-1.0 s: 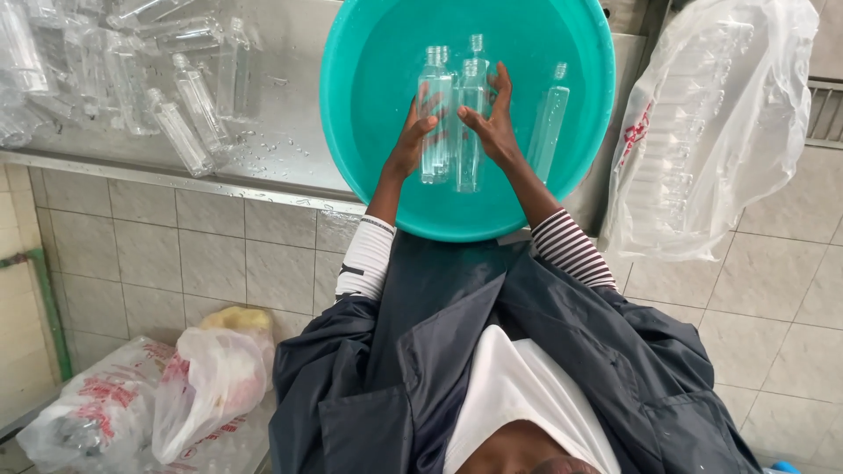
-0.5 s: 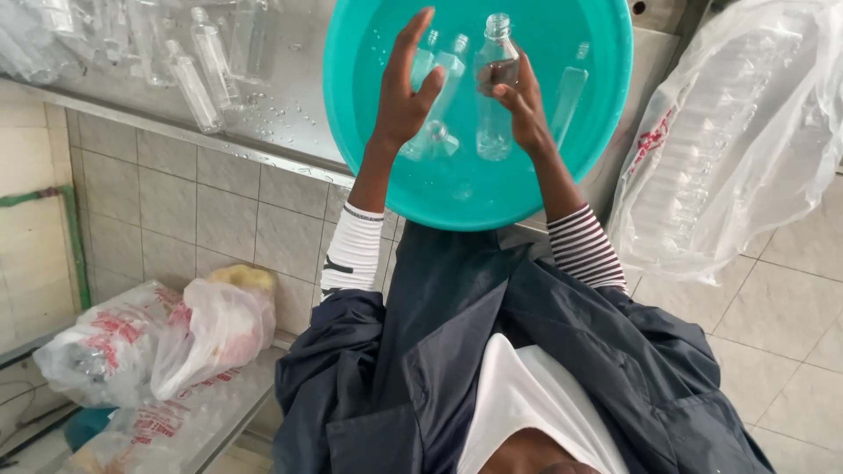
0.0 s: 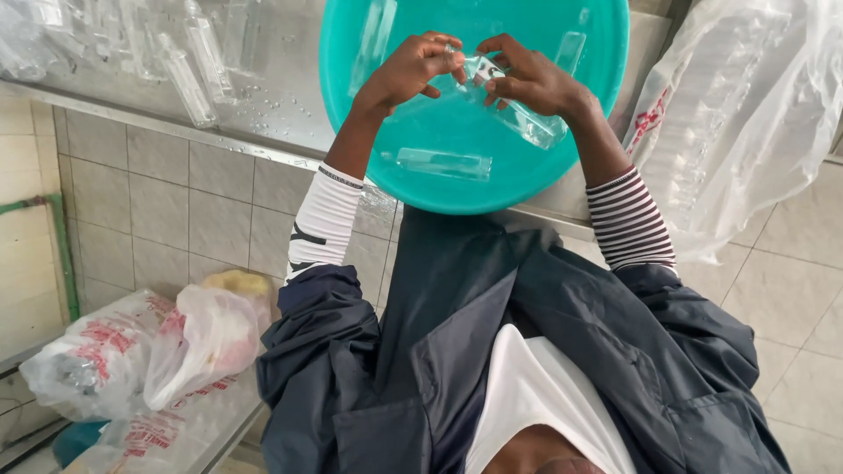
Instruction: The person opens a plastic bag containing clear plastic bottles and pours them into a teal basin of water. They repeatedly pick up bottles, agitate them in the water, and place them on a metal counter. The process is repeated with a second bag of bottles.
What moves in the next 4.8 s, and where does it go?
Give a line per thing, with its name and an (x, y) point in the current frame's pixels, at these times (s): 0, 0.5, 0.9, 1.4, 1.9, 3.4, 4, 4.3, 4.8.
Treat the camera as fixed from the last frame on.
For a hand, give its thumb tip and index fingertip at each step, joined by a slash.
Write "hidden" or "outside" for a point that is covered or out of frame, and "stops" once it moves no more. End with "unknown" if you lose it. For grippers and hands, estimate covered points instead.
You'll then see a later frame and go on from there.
clear plastic bottle: (514, 105) (463, 97) (455, 105) (451, 116) (462, 112) (485, 96) (537, 74) (482, 127) (483, 137)
clear plastic bottle: hidden hidden hidden (429, 54) (429, 54) (429, 54) (429, 54) (467, 38) (449, 1)
left hand: (461, 53)/(462, 77) (424, 81)/(439, 87) (412, 92)/(429, 92) (411, 91)/(426, 96) (427, 85)/(437, 93) (432, 91)/(449, 101) (398, 26)/(408, 18) (468, 55)/(507, 21) (458, 21)/outside
right hand: (485, 82)/(477, 51) (451, 107)/(442, 56) (434, 115)/(424, 67) (430, 120)/(424, 75) (439, 118)/(439, 72) (460, 113)/(459, 65) (512, 106)/(553, 72) (471, 162)/(488, 123) (468, 150)/(477, 114)

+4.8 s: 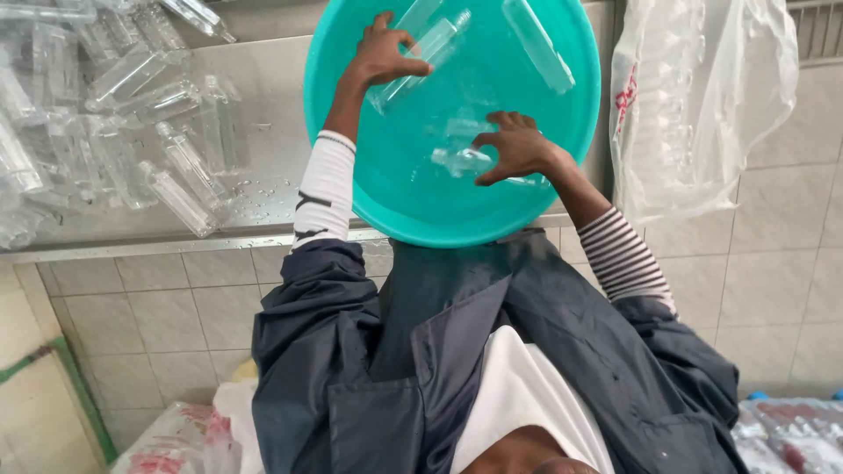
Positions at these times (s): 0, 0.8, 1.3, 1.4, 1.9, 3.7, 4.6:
bunch of clear plastic bottles: hidden (457, 113) (451, 125) (448, 122) (455, 126) (496, 132) (469, 136)
left hand: (429, 71)/(418, 50) (453, 109)/(428, 92) (446, 117)/(418, 111) (445, 114)/(405, 111) (451, 124)/(435, 113) (442, 152)/(495, 115) (401, 140)/(459, 135)
right hand: (478, 184)/(473, 147) (454, 91)/(492, 57) (447, 108)/(484, 66) (446, 106)/(480, 65) (445, 110)/(484, 68) (450, 97)/(471, 85) (412, 83)/(486, 84)

